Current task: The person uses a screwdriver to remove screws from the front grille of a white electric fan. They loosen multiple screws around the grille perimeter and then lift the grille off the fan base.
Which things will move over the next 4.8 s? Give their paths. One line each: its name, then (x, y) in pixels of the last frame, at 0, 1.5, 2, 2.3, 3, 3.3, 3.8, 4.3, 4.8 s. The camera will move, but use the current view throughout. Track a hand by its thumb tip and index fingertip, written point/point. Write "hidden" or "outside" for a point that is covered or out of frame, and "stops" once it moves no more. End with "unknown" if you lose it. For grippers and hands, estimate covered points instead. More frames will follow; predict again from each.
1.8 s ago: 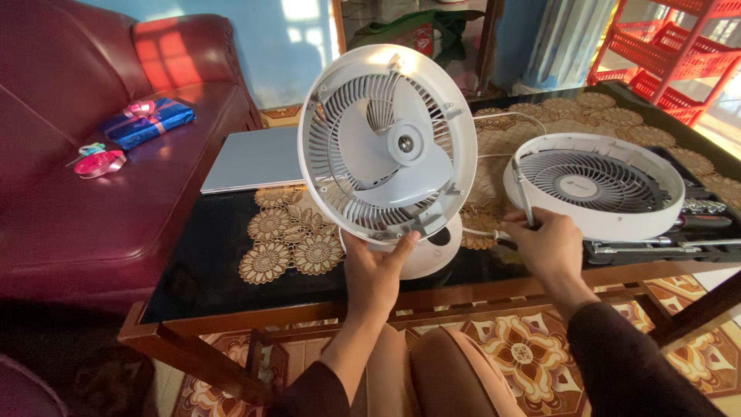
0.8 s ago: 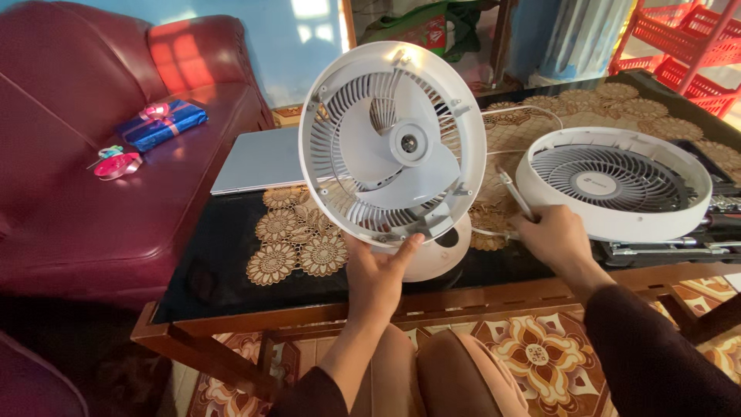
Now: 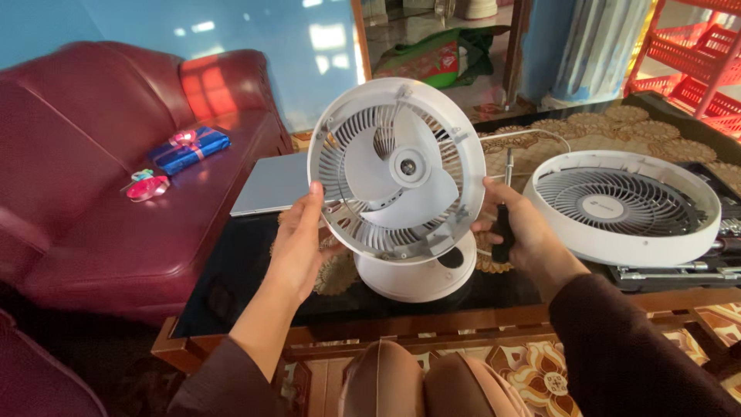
black-handled metal screwdriver: (505, 203) (466, 175) (494, 167) (519, 161) (333, 105) (321, 107) (337, 115) (513, 214) (512, 218)
left hand: (313, 187)/(333, 195) (309, 154)/(321, 185) (307, 155)/(319, 170) (309, 160)/(339, 176) (305, 165)/(345, 183) (305, 169)/(344, 185) (306, 172)/(344, 188) (308, 178)/(339, 193) (309, 182)/(335, 192)
right hand: (488, 180)/(475, 192) (443, 187)/(445, 202) (465, 178)/(461, 185) (482, 175)/(482, 179) (322, 139)/(336, 138) (318, 138)/(329, 136) (336, 136)/(345, 136) (507, 233)/(523, 239) (508, 238)/(522, 254)

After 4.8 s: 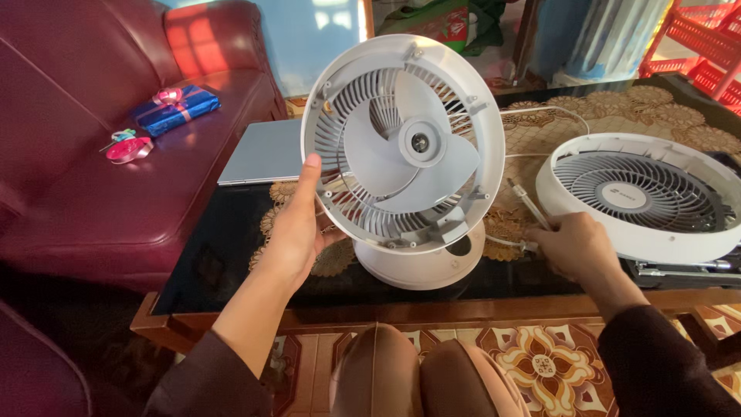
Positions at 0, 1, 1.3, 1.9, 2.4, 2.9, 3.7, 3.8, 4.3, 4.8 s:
black-handled metal screwdriver: (534, 210) (360, 190) (469, 166) (452, 219) (548, 147) (515, 163) (510, 180) (510, 180) (515, 151) (520, 140)
left hand: (313, 161)/(342, 173) (313, 166)/(340, 186) (322, 167)/(350, 178) (314, 169)/(361, 188) (314, 175)/(353, 177) (350, 201)/(363, 189) (350, 195)/(355, 184) (350, 195)/(355, 185) (321, 158)/(325, 156) (303, 124)/(314, 150)
right hand: (529, 232)/(542, 249) (357, 202)/(368, 204) (440, 188)/(448, 191) (438, 242)/(449, 241) (498, 160)/(510, 169) (491, 157)/(479, 180) (493, 159)/(471, 176) (492, 160)/(473, 177) (499, 135)/(469, 158) (496, 130)/(480, 150)

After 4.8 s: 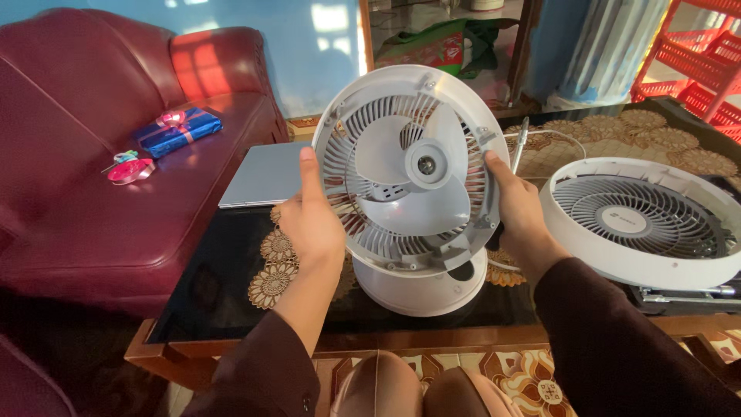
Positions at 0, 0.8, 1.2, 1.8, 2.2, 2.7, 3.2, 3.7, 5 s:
white electric fan: (411, 184) (429, 169) (428, 165) (425, 182) (420, 187) (418, 194) (422, 204) (413, 206) (409, 192)
black-handled metal screwdriver: (515, 164) (524, 169) (541, 162) (525, 198) (520, 204) (536, 196) (555, 245) (510, 222) (523, 233)
left hand: (305, 150)/(315, 174) (350, 102)/(360, 150) (352, 90)/(369, 140) (340, 120)/(348, 167) (338, 190)/(345, 188) (364, 197)/(334, 192) (406, 213)/(371, 197) (406, 232)/(397, 214) (348, 147)/(340, 135)
right hand: (492, 155)/(477, 173) (496, 151)/(497, 177) (511, 152)/(513, 172) (499, 187)/(498, 195) (494, 183)/(492, 189) (520, 214)/(519, 199) (572, 277)/(581, 255) (536, 250)/(532, 216) (485, 246)/(491, 237)

